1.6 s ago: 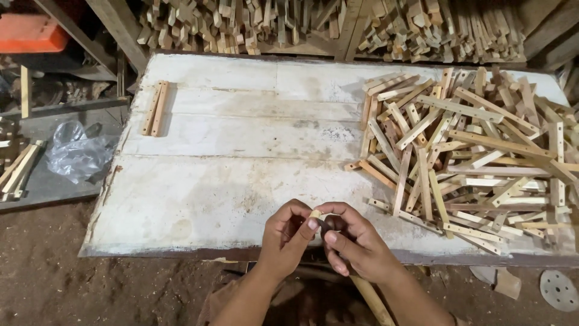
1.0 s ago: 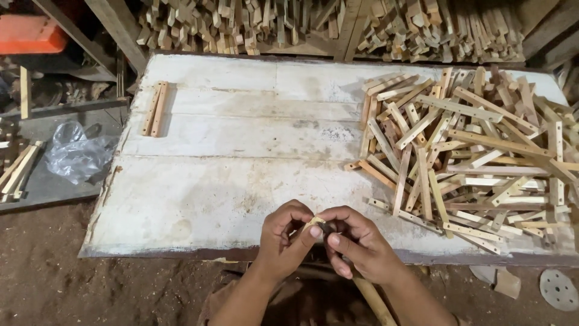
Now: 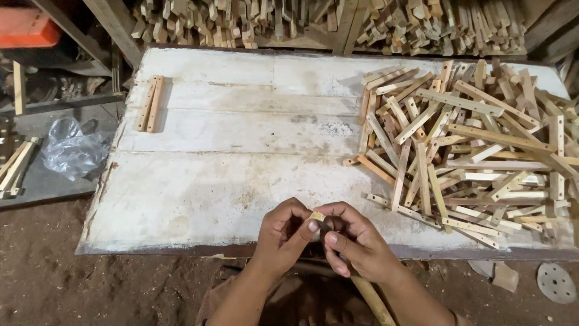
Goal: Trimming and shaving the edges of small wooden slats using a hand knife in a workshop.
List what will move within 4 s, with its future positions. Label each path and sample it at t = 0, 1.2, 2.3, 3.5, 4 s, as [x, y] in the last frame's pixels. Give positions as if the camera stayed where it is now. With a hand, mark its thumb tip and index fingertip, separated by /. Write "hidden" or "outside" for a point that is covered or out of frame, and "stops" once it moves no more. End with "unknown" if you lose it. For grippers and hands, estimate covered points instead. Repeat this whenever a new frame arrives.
long wooden-handled knife: [358, 281] [363, 273] [364, 262] [240, 136] [207, 114]
pale yellow wooden slat: [313, 220] [306, 223] [307, 221] [179, 125] [151, 98]
left hand: [315, 220]/[311, 228] [310, 226]/[317, 220] [311, 222]/[315, 233] [191, 157]/[186, 155] [158, 133]/[157, 130]
right hand: [328, 237]/[316, 217] [335, 224]/[324, 208] [334, 214]/[323, 197] [192, 97]/[197, 92] [168, 78]/[174, 74]

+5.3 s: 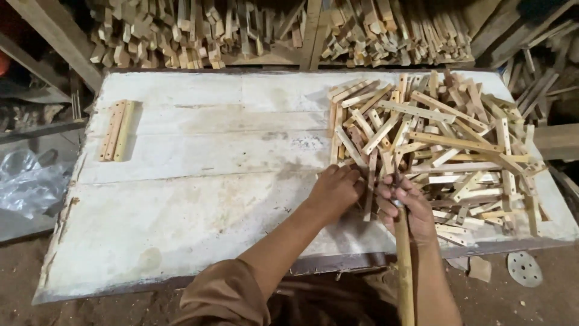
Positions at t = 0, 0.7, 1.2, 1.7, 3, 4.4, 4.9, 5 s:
long wooden-handled knife: [404, 249] [390, 245] [351, 269] [342, 289] [344, 295] [358, 279] [337, 298] [336, 300]
orange-brown wooden slat: hidden [310, 197] [297, 209] [281, 224] [283, 229] [291, 243] [282, 237] [281, 238]
left hand: [359, 186]/[358, 187] [301, 209]/[301, 192] [302, 223]/[302, 210] [286, 229]/[284, 208] [288, 231]/[284, 211] [297, 248]/[299, 220] [286, 239]/[288, 237] [287, 239]/[286, 240]
right hand: [399, 193]/[388, 178] [372, 188]/[364, 169] [318, 224]/[308, 202] [299, 242]/[286, 216] [305, 249]/[291, 219] [332, 228]/[319, 207] [299, 254]/[289, 231] [299, 255]/[290, 232]

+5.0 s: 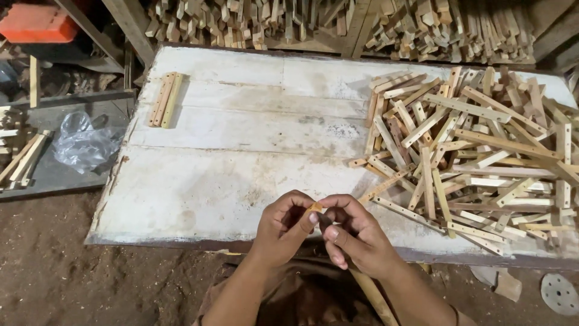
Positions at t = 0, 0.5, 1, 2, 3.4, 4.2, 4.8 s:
left hand: [317, 212]/[316, 214] [312, 214]/[311, 214] [313, 219]/[308, 215] [312, 214]/[312, 221] [302, 207]/[315, 207] [305, 214]/[309, 220] [308, 213]/[304, 217]
right hand: [327, 229]/[320, 208] [327, 231]/[315, 208] [326, 234]/[314, 211] [327, 233]/[315, 212] [340, 225]/[326, 193] [329, 220]/[315, 202] [323, 230]/[311, 210]

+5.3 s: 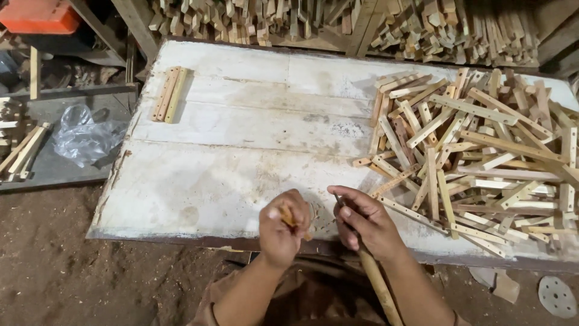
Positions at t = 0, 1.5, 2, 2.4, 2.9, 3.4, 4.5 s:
long wooden-handled knife: [368, 262] [366, 274] [364, 275] [366, 276] [368, 273] [365, 276] [374, 276]
orange-brown wooden slat: [291, 220] [322, 207] [324, 206] [324, 209] [323, 210] [321, 213] [323, 221]
left hand: [281, 210]/[297, 224] [320, 218]/[319, 195] [319, 218]/[320, 198] [322, 220]/[321, 198] [321, 221]/[318, 201] [323, 215]/[321, 199] [326, 222]/[323, 234]
right hand: [342, 212]/[330, 191] [334, 224]/[329, 202] [334, 228]/[326, 200] [336, 229]/[328, 204] [338, 224]/[326, 204] [335, 229]/[323, 201] [346, 224]/[333, 203]

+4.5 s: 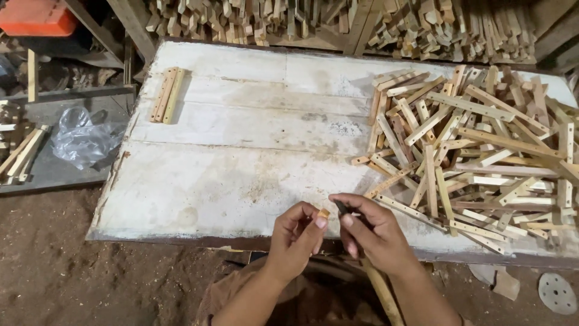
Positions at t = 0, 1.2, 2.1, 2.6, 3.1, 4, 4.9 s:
long wooden-handled knife: [372, 272] [357, 278] [370, 265] [360, 273] [374, 260] [358, 275] [359, 276]
orange-brown wooden slat: [320, 217] [306, 216] [314, 204] [313, 209] [311, 213] stops
left hand: [324, 218]/[321, 230] [313, 214]/[305, 223] [307, 205]/[325, 202] [315, 211]/[313, 222] [309, 215]/[324, 208] [312, 214]/[312, 218] [316, 218]/[312, 216]
right hand: [343, 220]/[331, 200] [324, 233]/[312, 212] [344, 217]/[333, 190] [328, 227]/[314, 205] [345, 205]/[334, 186] [327, 231]/[316, 210] [328, 232]/[314, 211]

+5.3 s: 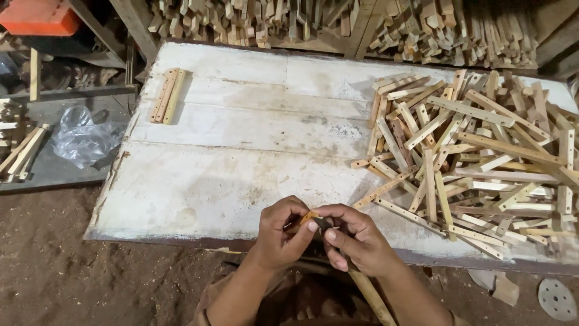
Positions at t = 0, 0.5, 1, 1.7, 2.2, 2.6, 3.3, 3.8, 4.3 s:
long wooden-handled knife: [358, 279] [366, 272] [354, 276] [360, 270] [378, 257] [364, 254] [243, 124] [220, 116] [332, 196]
orange-brown wooden slat: [308, 218] [301, 228] [307, 210] [309, 215] [302, 210] [299, 241] [193, 105] [172, 97] [178, 96]
left hand: [315, 221]/[310, 222] [304, 227]/[305, 236] [309, 211]/[314, 217] [314, 217]/[317, 223] [302, 214]/[321, 201] [318, 222]/[314, 215] [187, 138]/[186, 136] [169, 127]/[167, 126] [302, 182]/[300, 179]
right hand: [327, 234]/[313, 215] [333, 213]/[322, 200] [326, 231]/[311, 201] [331, 221]/[319, 201] [366, 213]/[348, 181] [319, 207]/[320, 207] [202, 82]/[207, 84] [180, 72]/[192, 71] [292, 120]/[277, 140]

